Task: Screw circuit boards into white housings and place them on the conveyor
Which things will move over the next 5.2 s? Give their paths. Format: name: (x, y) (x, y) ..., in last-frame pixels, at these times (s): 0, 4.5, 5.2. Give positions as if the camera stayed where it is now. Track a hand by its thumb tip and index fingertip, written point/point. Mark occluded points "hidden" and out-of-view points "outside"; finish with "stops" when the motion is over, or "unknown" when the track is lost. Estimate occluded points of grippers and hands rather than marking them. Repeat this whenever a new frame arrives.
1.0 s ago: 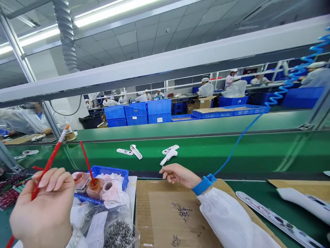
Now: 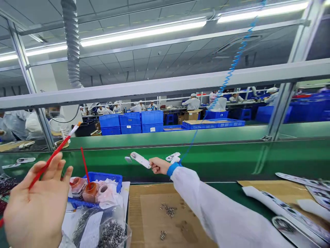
red-handled brush: (45, 166) outside (121, 214)
white housing with wired circuit board: (139, 160) outside outside
left hand: (28, 176)/(35, 172) outside (115, 224)/(109, 231)
right hand: (145, 160)/(143, 164) outside (150, 239)/(153, 205)

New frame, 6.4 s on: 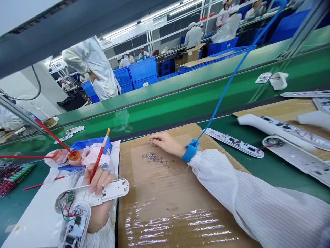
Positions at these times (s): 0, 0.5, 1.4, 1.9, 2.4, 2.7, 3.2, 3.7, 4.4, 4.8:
red-handled brush: (99, 157) (101, 158) (102, 158) (101, 158) (101, 158) (102, 158) (105, 157) (104, 158) (106, 162) (107, 177)
white housing with wired circuit board: (84, 202) (84, 201) (85, 201) (84, 201) (84, 201) (85, 201) (87, 199) (87, 198) (87, 203) (96, 207)
bunch of small metal springs: (154, 158) (154, 158) (153, 152) (154, 154) (150, 157) (153, 155) (146, 153) (140, 151) (152, 155) (152, 155)
left hand: (92, 167)/(89, 171) (96, 168)/(90, 175) (94, 168)/(91, 171) (95, 168)/(90, 176) (96, 168)/(90, 175) (96, 168)/(90, 176) (98, 165)/(92, 176) (100, 167)/(94, 172) (102, 167)/(95, 175) (107, 171)/(104, 175)
right hand: (153, 140)/(148, 143) (155, 140)/(156, 141) (156, 145)/(146, 150) (159, 145)/(156, 150) (148, 163)/(147, 152) (147, 147)/(155, 135) (136, 151)/(144, 152) (141, 144)/(138, 147) unknown

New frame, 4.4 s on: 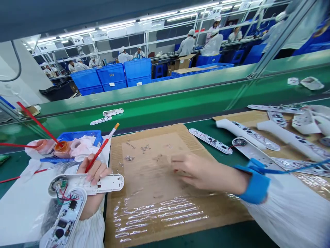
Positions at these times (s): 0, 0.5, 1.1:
red-handled brush: (99, 152) (100, 166) (116, 181)
white housing with wired circuit board: (78, 191) (87, 195) (101, 212)
left hand: (94, 156)/(88, 164) (100, 161)/(98, 164) (113, 176)/(110, 184)

